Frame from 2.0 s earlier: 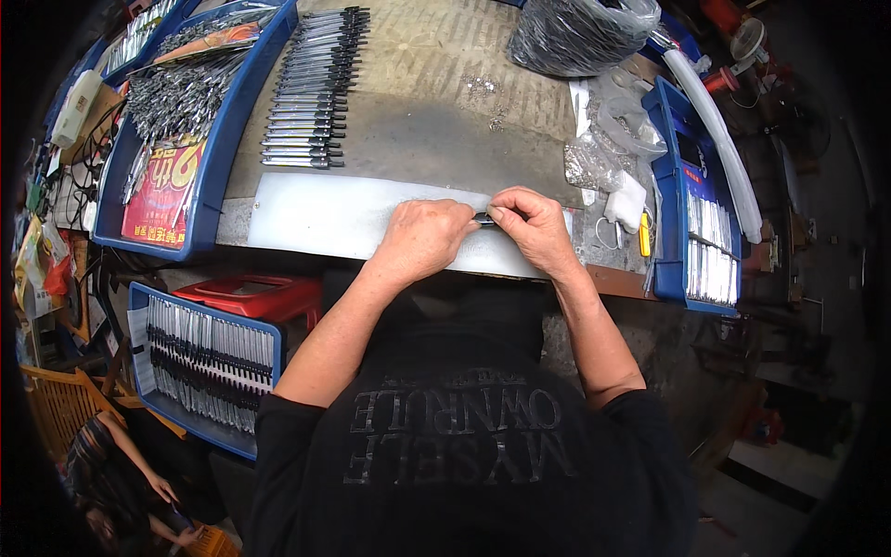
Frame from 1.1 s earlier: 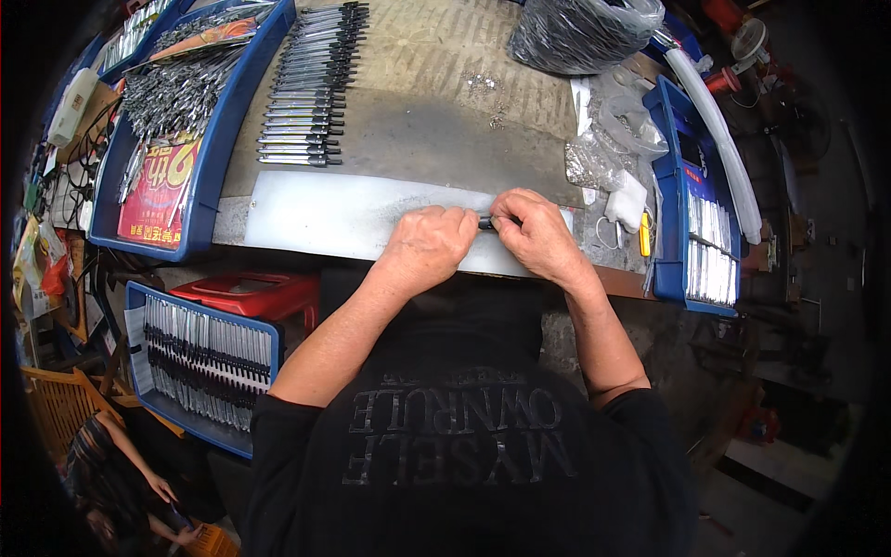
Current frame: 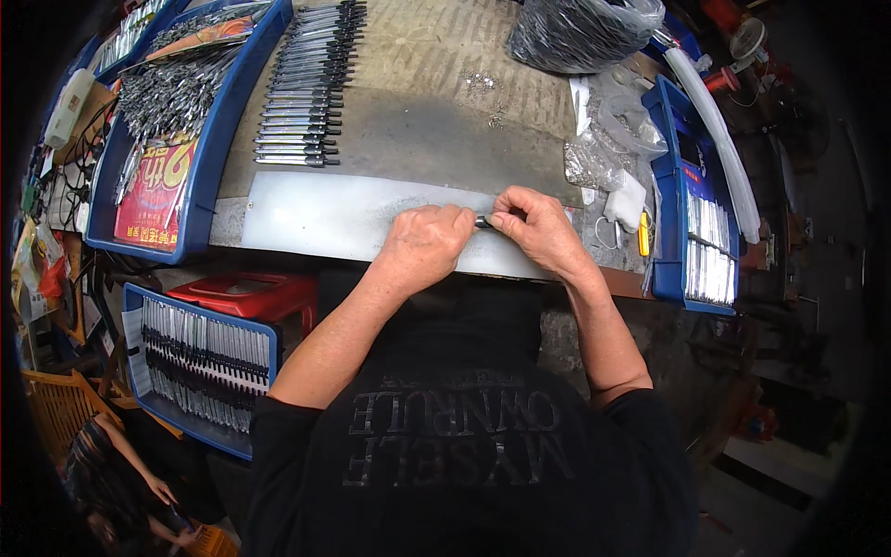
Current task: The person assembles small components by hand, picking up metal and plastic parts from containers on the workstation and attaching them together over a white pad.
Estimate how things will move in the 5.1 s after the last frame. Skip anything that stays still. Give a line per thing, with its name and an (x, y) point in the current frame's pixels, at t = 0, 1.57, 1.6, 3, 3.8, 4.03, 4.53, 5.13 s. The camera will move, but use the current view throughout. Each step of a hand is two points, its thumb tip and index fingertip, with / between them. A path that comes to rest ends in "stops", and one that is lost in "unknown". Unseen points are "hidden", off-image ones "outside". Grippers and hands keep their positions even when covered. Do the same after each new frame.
tiny metal screw fastener: hidden hidden hidden (501, 118) (489, 207) (489, 208) (499, 209) (497, 210)
right hand: (495, 217)/(504, 216) (482, 212)/(489, 223) (482, 212)/(489, 223) (516, 121)/(512, 121) (494, 204)/(493, 202) (494, 207)/(494, 203) (503, 207)/(503, 205) (502, 212)/(503, 208)

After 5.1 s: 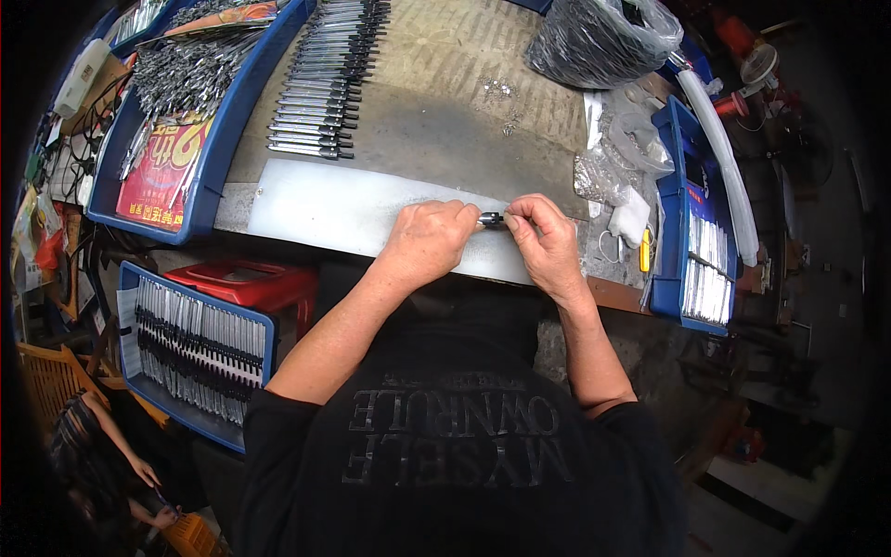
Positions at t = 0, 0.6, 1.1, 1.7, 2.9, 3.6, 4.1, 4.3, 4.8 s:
right hand: (510, 218)/(512, 215) (504, 219)/(509, 214) (507, 225)/(508, 220) (501, 219)/(506, 216) (505, 221)/(509, 217) (501, 224)/(508, 208) (496, 217)/(491, 214) (496, 216)/(492, 214) (505, 213)/(498, 217)

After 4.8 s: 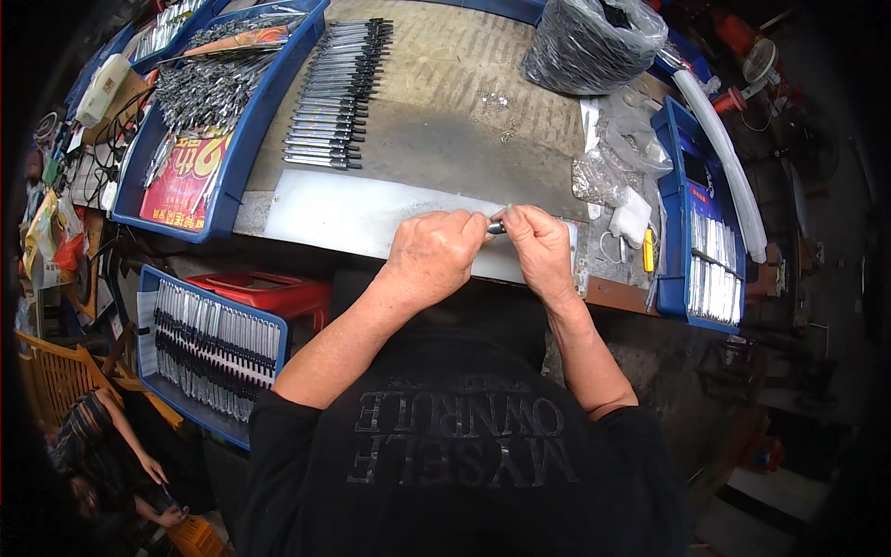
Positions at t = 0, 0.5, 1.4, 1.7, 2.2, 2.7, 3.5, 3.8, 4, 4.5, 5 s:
silver drafting compass with black head: (493, 227) (491, 229) (488, 224) (490, 227) (483, 229) (393, 169) (351, 102) (355, 101) (355, 99) hidden hidden
left hand: (480, 232)/(474, 229) (477, 236)/(474, 229) (476, 232)/(469, 230) (479, 235)/(471, 231) (473, 236)/(465, 231) (383, 183)/(382, 162) (339, 106)/(343, 97) (340, 106)/(349, 98) (345, 106)/(349, 95) (316, 127)/(314, 113) (215, 189)/(211, 183)
right hand: (503, 215)/(497, 220) (500, 216)/(497, 224) (503, 212)/(496, 224) (503, 213)/(494, 225) (492, 220)/(491, 223) stops

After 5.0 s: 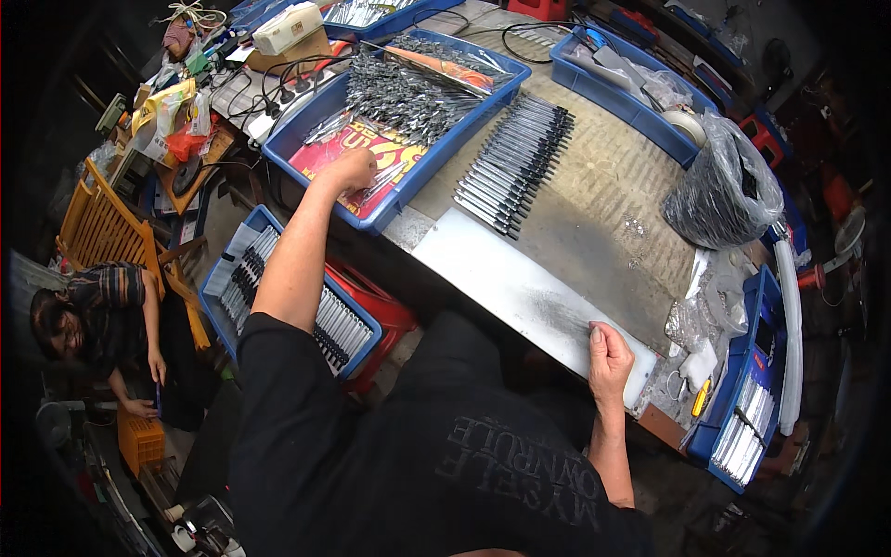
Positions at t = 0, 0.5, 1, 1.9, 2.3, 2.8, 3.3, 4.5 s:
silver compass leg with needle tip: hidden (411, 132) (558, 286) (541, 289) (541, 295) (539, 300) (531, 302) (549, 312)
left hand: (369, 181)/(367, 174) (408, 144)/(412, 137) (566, 284)/(562, 276) (547, 282)/(546, 281) (549, 290)/(545, 291) (545, 297)/(540, 299) (538, 299)/(534, 299) (557, 307)/(554, 311)
right hand: (595, 329)/(594, 325) (595, 330)/(594, 327) (576, 335)/(574, 330) (754, 370)/(755, 369) (729, 389)/(734, 393) (728, 393)/(733, 392) (731, 395)/(733, 394) (747, 371)/(747, 370)

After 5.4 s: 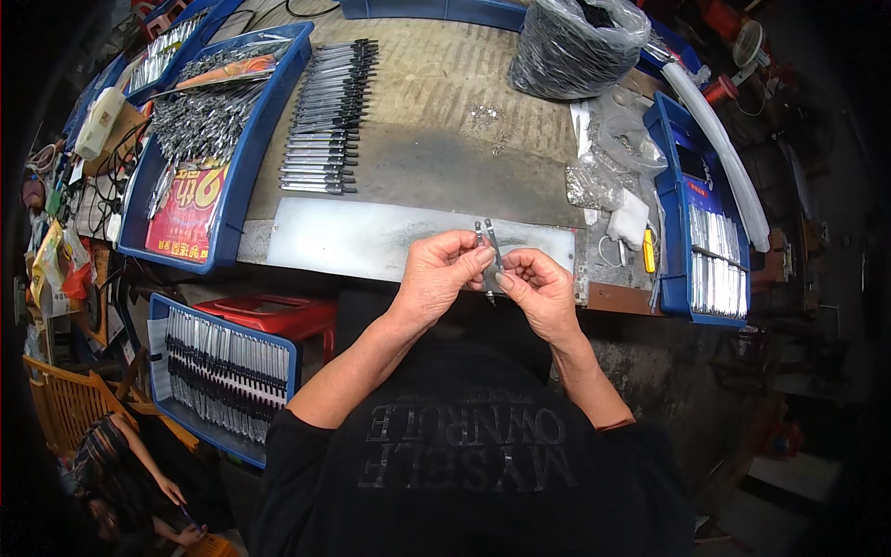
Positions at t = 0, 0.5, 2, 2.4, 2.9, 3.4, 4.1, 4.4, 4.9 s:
silver compass leg with needle tip: (484, 262) (484, 263) (482, 265) (478, 271) (479, 300) (486, 255) (471, 239) (473, 245) (475, 246)
silver metal compass leg: (496, 252) (491, 256) (487, 263) (484, 269) (487, 295) (486, 251) (470, 234) (473, 240) (474, 241)
left hand: (489, 250)/(492, 248) (490, 252)/(493, 255) (490, 256)/(489, 267) (488, 259)/(481, 272) (492, 298)/(481, 297) (479, 259)/(479, 252) (462, 245)/(455, 241) stops
right hand: (502, 277)/(503, 263) (494, 276)/(495, 269) (484, 280)/(490, 280) (496, 275)/(500, 272) (499, 274)/(508, 275) (497, 240)/(497, 252) (617, 24)/(617, 22) (583, 28)/(575, 21) (577, 19)/(575, 11)

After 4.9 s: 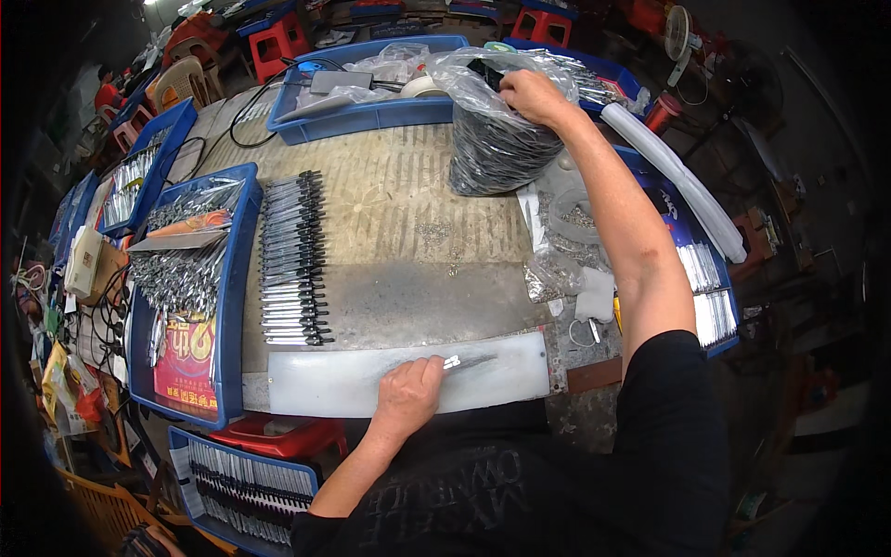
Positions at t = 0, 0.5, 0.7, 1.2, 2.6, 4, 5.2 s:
silver compass leg with needle tip: (451, 363) (452, 357) (450, 357) (453, 357) (455, 370) (461, 399) (468, 401)
silver metal compass leg: (450, 359) (450, 353) (449, 353) (451, 353) (453, 364) (460, 394) (467, 395)
black plastic compass head: hidden hidden (476, 207) (485, 209) (485, 350) (469, 395) (478, 395)
left hand: (441, 370)/(436, 369) (445, 362)/(437, 362) (443, 363)/(435, 362) (444, 363)/(437, 361) (446, 374)/(441, 369) (452, 401)/(449, 392) (459, 402)/(457, 399)
right hand: (504, 98)/(500, 86) (517, 160)/(519, 147) (514, 190)/(513, 180) (493, 204)/(482, 196) (485, 359)/(480, 339) (472, 389)/(478, 396) (484, 404)/(484, 388)

